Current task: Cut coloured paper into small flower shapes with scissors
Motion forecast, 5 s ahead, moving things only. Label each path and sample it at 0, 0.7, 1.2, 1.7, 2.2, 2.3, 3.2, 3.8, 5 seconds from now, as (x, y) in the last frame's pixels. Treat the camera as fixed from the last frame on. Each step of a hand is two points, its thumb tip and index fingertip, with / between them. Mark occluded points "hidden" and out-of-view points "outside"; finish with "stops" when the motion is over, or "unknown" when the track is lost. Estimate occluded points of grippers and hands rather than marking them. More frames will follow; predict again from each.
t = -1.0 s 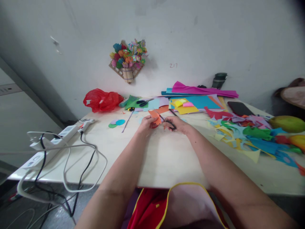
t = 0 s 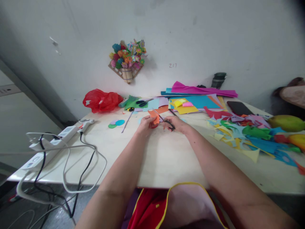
black-handled scissors: (166, 123) (166, 123) (166, 123) (166, 123) (166, 123) (166, 123) (169, 113) stops
orange paper flower: (154, 117) (154, 118) (154, 119) (154, 118) (154, 119) (154, 119) (157, 121) (160, 122) (160, 123)
left hand: (157, 117)/(155, 118) (156, 116)/(152, 119) (155, 116)/(153, 117) (156, 116)/(154, 118) (156, 116)/(154, 118) (156, 116)/(153, 118) (159, 118)/(157, 119) (163, 120)/(160, 122) (162, 123)/(162, 123)
right hand: (160, 125)/(163, 125) (160, 124)/(163, 125) (160, 124)/(163, 125) (160, 125)/(163, 125) (160, 124)/(163, 124) (160, 124)/(163, 124) (163, 120)/(166, 116) (165, 121)/(164, 114) (162, 119)/(166, 114)

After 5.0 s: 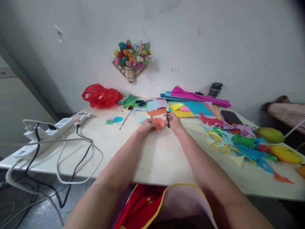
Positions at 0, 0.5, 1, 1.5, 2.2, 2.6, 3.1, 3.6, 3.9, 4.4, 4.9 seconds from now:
black-handled scissors: (167, 115) (167, 117) (167, 119) (171, 121) (172, 119) (170, 120) (168, 125) (167, 125) stops
left hand: (160, 124)/(159, 124) (158, 121)/(157, 121) (157, 120)/(157, 121) (162, 122)/(161, 122) (163, 125)/(161, 126) (163, 123)/(161, 123) (160, 119)/(159, 119) stops
right hand: (160, 120)/(164, 116) (161, 118)/(164, 119) (162, 120)/(164, 119) (164, 123)/(167, 121) (166, 124)/(169, 120) (164, 125)/(166, 121) (163, 126)/(166, 128) (161, 128)/(165, 130) stops

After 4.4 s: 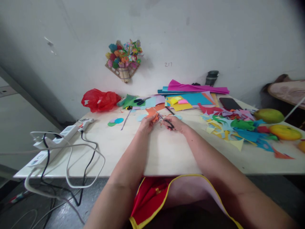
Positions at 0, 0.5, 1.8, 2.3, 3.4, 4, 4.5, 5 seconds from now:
black-handled scissors: (165, 120) (164, 120) (165, 120) (165, 120) (169, 114) (171, 112) (171, 112) (175, 112)
orange paper flower: (155, 118) (155, 118) (155, 118) (155, 117) (157, 117) (164, 119) (163, 117) (161, 117)
left hand: (156, 115)/(156, 114) (156, 116)/(156, 114) (155, 115)/(155, 114) (156, 115)/(155, 114) (157, 114)/(158, 114) (160, 121)/(166, 116) (158, 111)/(160, 116) (162, 117)/(160, 118)
right hand: (160, 123)/(163, 124) (159, 123)/(163, 124) (158, 124)/(162, 123) (159, 123)/(163, 124) (163, 118)/(166, 116) (164, 115)/(168, 113) (164, 116)/(168, 112) (172, 115)/(176, 113)

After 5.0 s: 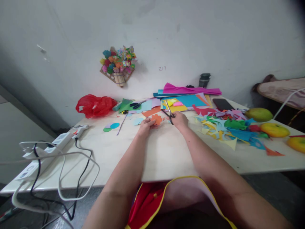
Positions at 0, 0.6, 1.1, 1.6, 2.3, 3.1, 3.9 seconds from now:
black-handled scissors: (170, 114) (176, 115) (178, 117) (178, 120) (178, 122) (178, 124) (183, 122)
right hand: (168, 117)/(171, 116) (175, 120)/(178, 118) (180, 120)/(181, 117) (180, 123)/(180, 121) (170, 121)/(171, 116) (172, 118)/(174, 120) (162, 121)/(159, 115)

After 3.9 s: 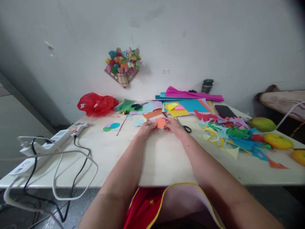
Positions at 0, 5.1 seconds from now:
orange paper flower: (161, 123) (162, 130)
right hand: (163, 124)/(160, 118) (162, 127)/(161, 125)

